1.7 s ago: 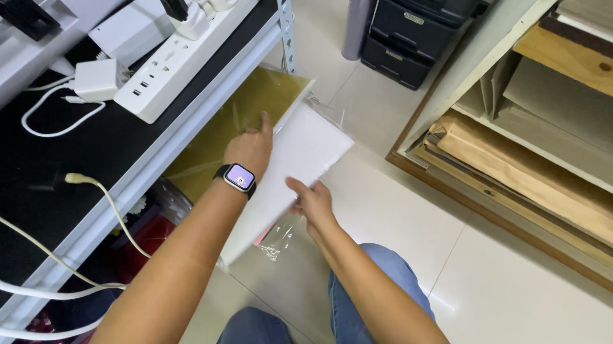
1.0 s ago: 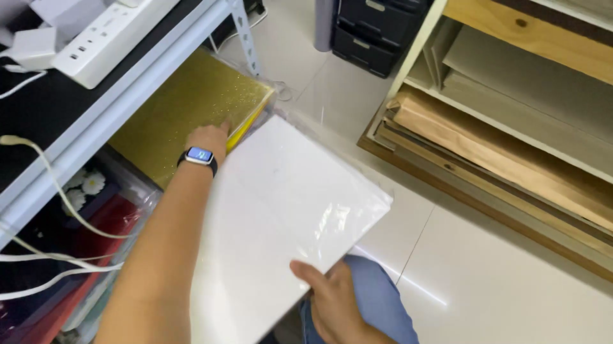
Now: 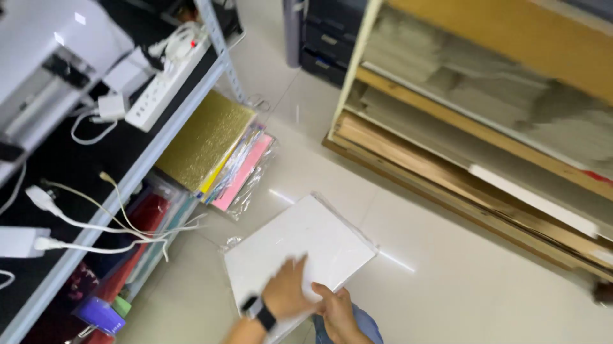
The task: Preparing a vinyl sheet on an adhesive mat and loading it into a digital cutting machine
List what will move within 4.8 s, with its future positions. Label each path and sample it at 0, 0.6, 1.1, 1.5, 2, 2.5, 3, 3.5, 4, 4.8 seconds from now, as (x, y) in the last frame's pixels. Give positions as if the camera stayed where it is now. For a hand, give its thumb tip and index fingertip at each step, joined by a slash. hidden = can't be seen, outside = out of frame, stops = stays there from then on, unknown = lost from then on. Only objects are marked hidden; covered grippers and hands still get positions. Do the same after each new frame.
plastic-wrapped pack of gold foil sheets: (297, 260) (544, 319) outside outside outside outside outside outside outside outside
left hand: (322, 299)/(301, 252) outside/(468, 320) unknown
right hand: (312, 284)/(314, 274) outside/(586, 332) outside outside outside outside outside outside outside outside

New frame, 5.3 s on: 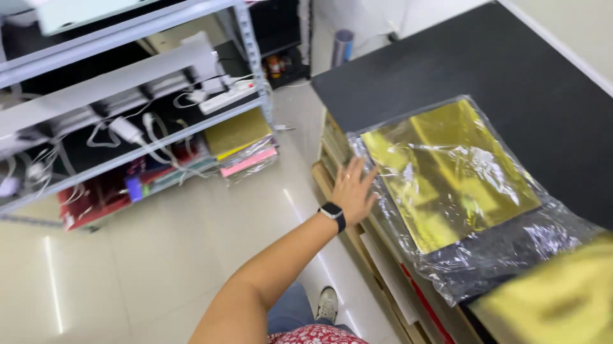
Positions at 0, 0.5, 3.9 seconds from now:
plastic-wrapped pack of gold foil sheets: (450, 174) hidden (110, 167)
gold foil sheet with white back: hidden (317, 218) outside
purple cutting mat: hidden outside (2, 332)
left hand: (378, 194)/(378, 165) (203, 340)/(210, 328) outside

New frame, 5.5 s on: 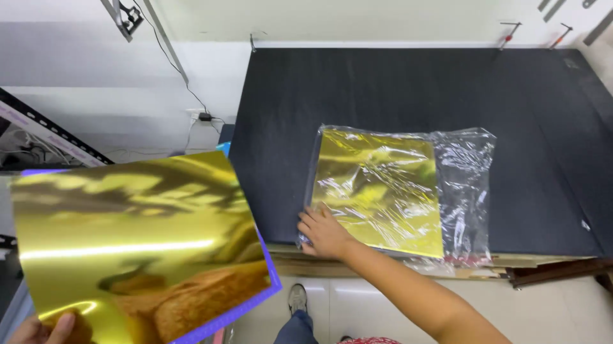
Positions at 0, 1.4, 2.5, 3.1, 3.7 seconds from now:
plastic-wrapped pack of gold foil sheets: (380, 189) (455, 122) stops
gold foil sheet with white back: (144, 250) (305, 166) (295, 169) stops
purple cutting mat: (153, 263) (296, 170) stops
left hand: (66, 306)/(74, 304) (235, 119)/(222, 116) (259, 181)/(248, 169) stops
right hand: (302, 243)/(299, 226) (348, 156)/(349, 149) (335, 155)/(339, 137) stops

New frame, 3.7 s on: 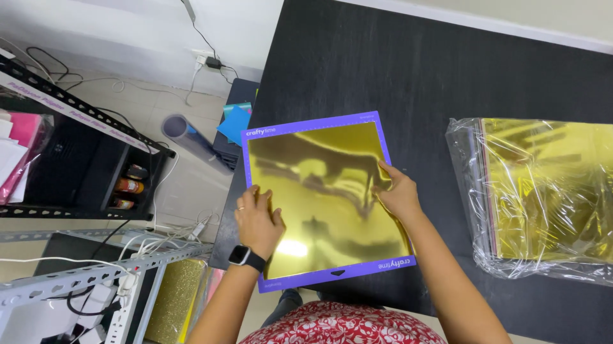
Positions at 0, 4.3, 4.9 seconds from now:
gold foil sheet with white back: (325, 199) (314, 189) (314, 189)
left hand: (278, 213)/(270, 194) outside unknown

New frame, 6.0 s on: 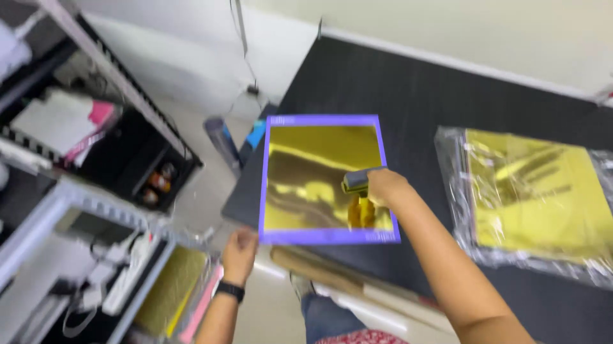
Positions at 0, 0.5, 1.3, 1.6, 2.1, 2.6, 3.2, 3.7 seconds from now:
gold foil sheet with white back: (326, 177) (326, 177) (326, 177) (326, 177) (326, 177) (326, 177) (331, 161) (328, 160)
purple cutting mat: (327, 179) (328, 170) (325, 162) (317, 150) (304, 154) (304, 154) (327, 158) (328, 160)
gray roller with white handle: (368, 180) (352, 152) (296, 122) (325, 181) (313, 119) (313, 220) (320, 143) (426, 162)
left hand: (256, 234)/(250, 229) (271, 221)/(269, 202) (282, 216)/(277, 199) (271, 224)/(271, 209) (254, 238)/(256, 235) (267, 227)/(268, 224) (276, 226)/(277, 217) (287, 222)/(286, 203)
right hand: (375, 190)/(371, 186) (355, 155)/(347, 146) (290, 127)/(292, 125) (316, 183)/(309, 163) (304, 129)/(313, 123) (304, 229)/(303, 207) (319, 149)/(317, 132) (401, 170)/(412, 150)

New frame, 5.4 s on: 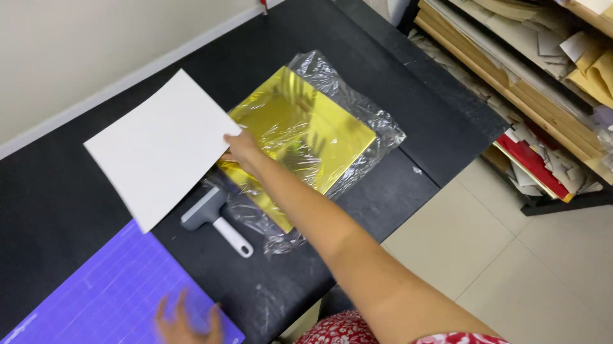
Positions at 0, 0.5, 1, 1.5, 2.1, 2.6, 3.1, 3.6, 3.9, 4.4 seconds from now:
plastic-wrapped pack of gold foil sheets: (295, 143) (297, 144) (287, 153) (293, 152) (291, 152) (290, 153) (286, 156) (284, 159) (283, 163) (287, 163)
left hand: (238, 293)/(211, 270) (352, 192)/(349, 167) (369, 154)/(378, 137) (371, 155)/(384, 139) (370, 155)/(386, 139) (361, 172)/(383, 139) (363, 177)/(379, 144) (366, 186)/(374, 151) (370, 193)/(373, 152) (366, 189)/(369, 144)
right hand: (225, 135)/(233, 129) (377, 137)/(370, 131) (383, 151)/(378, 140) (385, 154)/(388, 144) (384, 150)/(386, 142) (381, 150)/(381, 143) (375, 153)/(372, 147) (372, 150)/(368, 143) (376, 151)/(368, 139) (375, 150)/(381, 137)

